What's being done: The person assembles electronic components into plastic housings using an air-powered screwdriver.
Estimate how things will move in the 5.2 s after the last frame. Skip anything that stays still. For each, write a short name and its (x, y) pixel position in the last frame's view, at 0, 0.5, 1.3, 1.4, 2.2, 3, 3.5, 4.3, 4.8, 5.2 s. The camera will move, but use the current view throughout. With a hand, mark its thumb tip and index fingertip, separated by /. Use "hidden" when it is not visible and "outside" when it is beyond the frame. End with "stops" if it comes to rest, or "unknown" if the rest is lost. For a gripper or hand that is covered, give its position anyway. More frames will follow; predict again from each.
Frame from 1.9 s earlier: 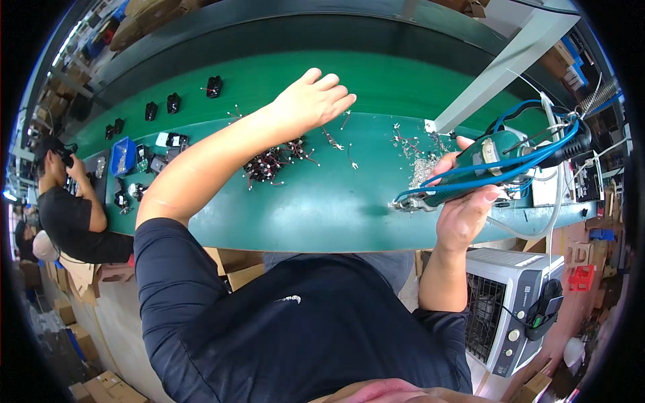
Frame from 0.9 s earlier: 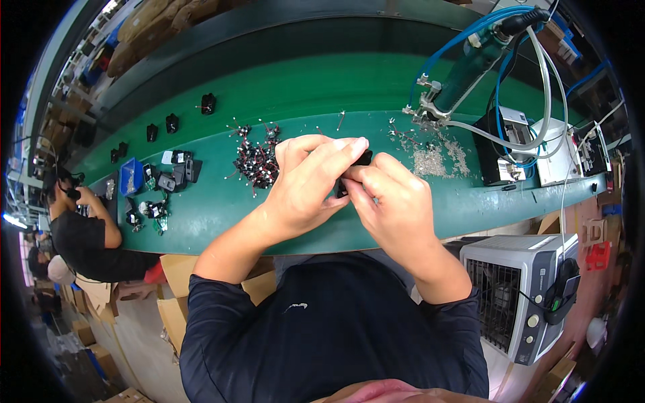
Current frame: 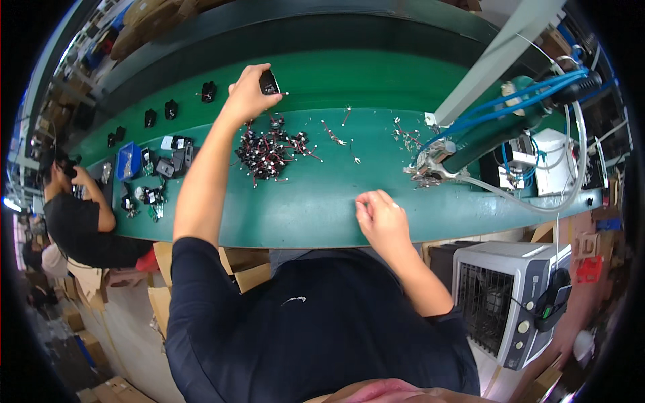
black plastic housing: (268, 83) (233, 98) stops
black plastic housing: (190, 156) (191, 165) (192, 178) (201, 192) (280, 218) (296, 203) (280, 201) (319, 201) (321, 202) (328, 204)
small circuit board with red wires: hidden hidden (341, 177) (333, 162) (346, 157) (347, 185) (354, 197) (333, 214) stops
left hand: (280, 98)/(268, 65) (253, 96)/(251, 66) (213, 194)/(208, 162) (224, 208)/(219, 179) (295, 203)/(314, 200) (321, 205)/(328, 181) (293, 208)/(296, 185) (338, 225)/(329, 184) (341, 223)/(333, 184) (341, 228)/(341, 187)
right hand: (360, 208)/(362, 204) (439, 184)/(440, 184) (332, 180)/(333, 173) (327, 167)/(327, 155) (351, 153)/(351, 151) (363, 184)/(365, 185) (369, 202)/(366, 190) (344, 221)/(342, 214) stops

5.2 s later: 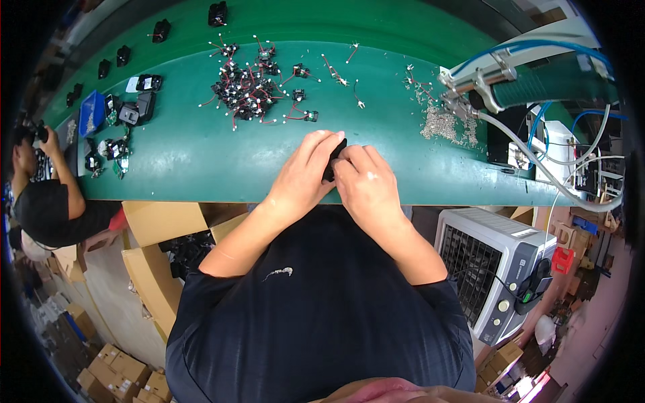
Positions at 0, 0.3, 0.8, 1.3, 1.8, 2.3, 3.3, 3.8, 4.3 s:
green air-powered screwdriver: (539, 87) (539, 87) (539, 87) (533, 122) (490, 136) (488, 136) (487, 133) (528, 138) (474, 122)
black plastic housing: (334, 159) (332, 159) (346, 153) (354, 150) (353, 154) stops
small circuit board with red wires: (331, 164) (331, 164) (347, 157) (353, 158) hidden hidden hidden hidden hidden
left hand: (334, 179)/(340, 134) (332, 175)/(337, 133) (347, 175)/(353, 132) (358, 178)/(351, 144) (360, 182)/(352, 154) (359, 182)/(353, 153) (361, 182)/(351, 154) (360, 182)/(356, 139) (360, 183)/(359, 134)
right hand: (341, 175)/(338, 168) (341, 173)/(340, 166) (356, 171)/(354, 158) (591, 163)/(541, 73) (539, 214)/(456, 87) (536, 208)/(454, 87) (537, 199)/(452, 85) (585, 220)/(512, 66) (525, 182)/(430, 72)

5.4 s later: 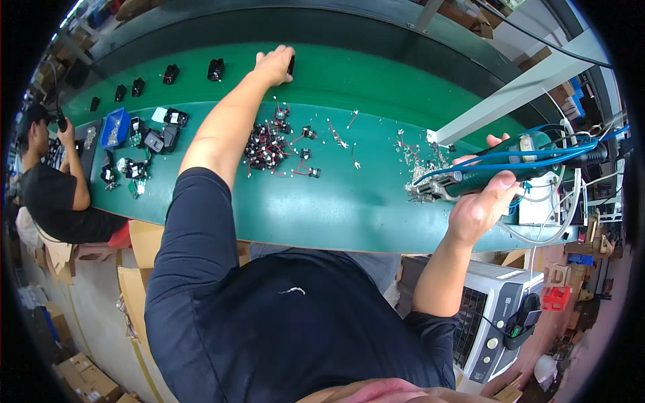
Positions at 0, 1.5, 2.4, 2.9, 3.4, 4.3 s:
green air-powered screwdriver: (494, 169) (490, 127) (490, 127) (490, 127) (490, 127) (489, 142)
black plastic housing: (169, 137) (321, 207) (335, 213) (345, 210) stops
small circuit board with red wires: (314, 172) (353, 207) (335, 219) (342, 216) stops
left hand: (291, 81)/(295, 54) (328, 219)/(315, 208) (333, 234)/(343, 193) (342, 233)/(353, 192) (342, 229)/(352, 193) (353, 233)/(352, 190)
right hand: (520, 180)/(515, 139) (354, 215)/(357, 204) (340, 227)/(342, 219) (347, 223)/(348, 214) (347, 223)/(350, 219) (552, 171)/(498, 101)

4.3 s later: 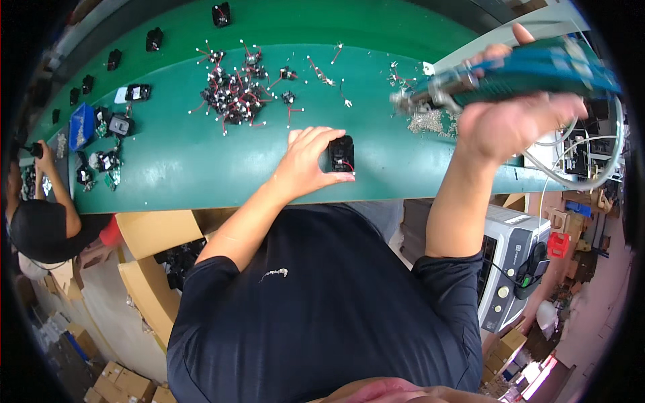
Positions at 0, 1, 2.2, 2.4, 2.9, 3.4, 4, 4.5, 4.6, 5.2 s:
green air-powered screwdriver: (514, 79) (468, 129) (454, 111) (452, 110) (501, 122) (457, 114) (448, 103) (522, 114) (514, 114) (512, 61)
black plastic housing: (342, 154) (342, 157) (341, 158) (341, 158) (341, 158) (342, 159) (339, 158) outside outside (220, 17)
left hand: (350, 183)/(344, 133) (349, 186)/(349, 135) (350, 185)/(348, 136) (350, 186)/(349, 136) (349, 185)/(349, 137) (351, 187)/(349, 137) (348, 185)/(348, 137) (265, 22)/outside (252, 20)/outside (136, 95)/(125, 84)
right hand: (583, 126)/(517, 34) (529, 198)/(445, 82) (520, 171)/(422, 66) (515, 167)/(418, 67) (586, 222)/(505, 46) (519, 175)/(427, 68) (516, 159)/(420, 62) (557, 131)/(540, 77) (528, 121)/(523, 82) (294, 105)/(301, 87)

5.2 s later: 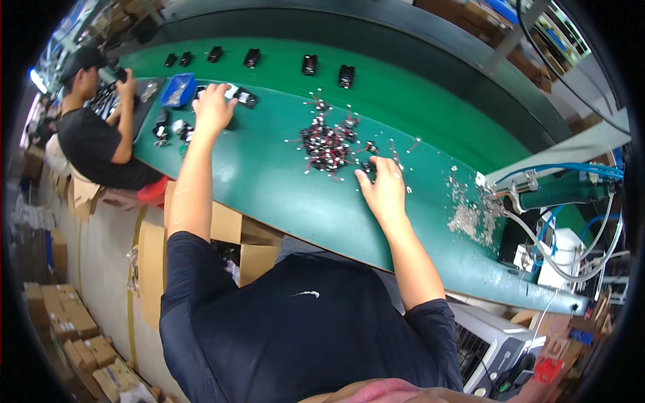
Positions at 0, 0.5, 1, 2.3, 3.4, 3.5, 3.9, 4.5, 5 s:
green air-powered screwdriver: (559, 189) (559, 189) (559, 189) (559, 189) (559, 189) (559, 189) (559, 189) (546, 212) (496, 226)
black plastic housing: hidden hidden (215, 118) (356, 223) (371, 243) (372, 242) (371, 242) (386, 227) (388, 225)
small circuit board with red wires: (368, 167) (384, 188) (398, 221) (406, 239) (368, 249) (368, 249) (367, 249) (383, 233) hidden
small circuit board with red wires: hidden (368, 187) (380, 216) (387, 192) stops
left hand: (235, 101)/(229, 86) (254, 107)/(235, 86) (226, 131)/(212, 103) (344, 228)/(338, 203) (366, 261)/(390, 230) (367, 261)/(391, 229) (367, 260)/(391, 229) (381, 250)/(397, 212) (384, 250)/(400, 210)
right hand: (361, 174)/(372, 161) (379, 190)/(383, 177) (413, 215)/(411, 210) (404, 244)/(410, 239) (373, 254)/(374, 250) (373, 254)/(375, 250) (373, 252)/(376, 251) (574, 230)/(555, 182) (518, 270)/(475, 185)

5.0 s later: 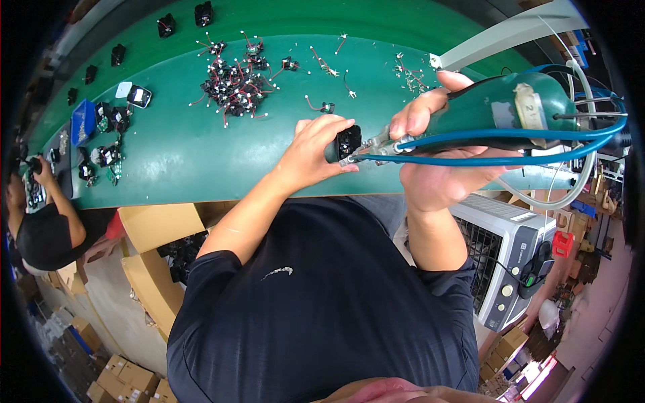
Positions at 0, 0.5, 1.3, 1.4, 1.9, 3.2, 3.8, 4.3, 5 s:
green air-powered screwdriver: (479, 114) (522, 122) (471, 108) (468, 108) (525, 112) (577, 115) (529, 83) stops
black plastic housing: (346, 144) (346, 144) (347, 144) (346, 144) (346, 146) (331, 144) (215, 13) stops
left hand: (353, 172)/(353, 122) (353, 172)/(353, 122) (354, 173)/(353, 122) (354, 173)/(352, 122) (351, 173)/(351, 123) (335, 166)/(339, 111) (208, 23)/outside (212, 242)/(203, 247) (244, 236)/(238, 227)
right hand: (531, 175)/(439, 66) (589, 205)/(512, 44) (531, 166)/(432, 67) (526, 164)/(430, 68) (584, 197)/(510, 39) unknown

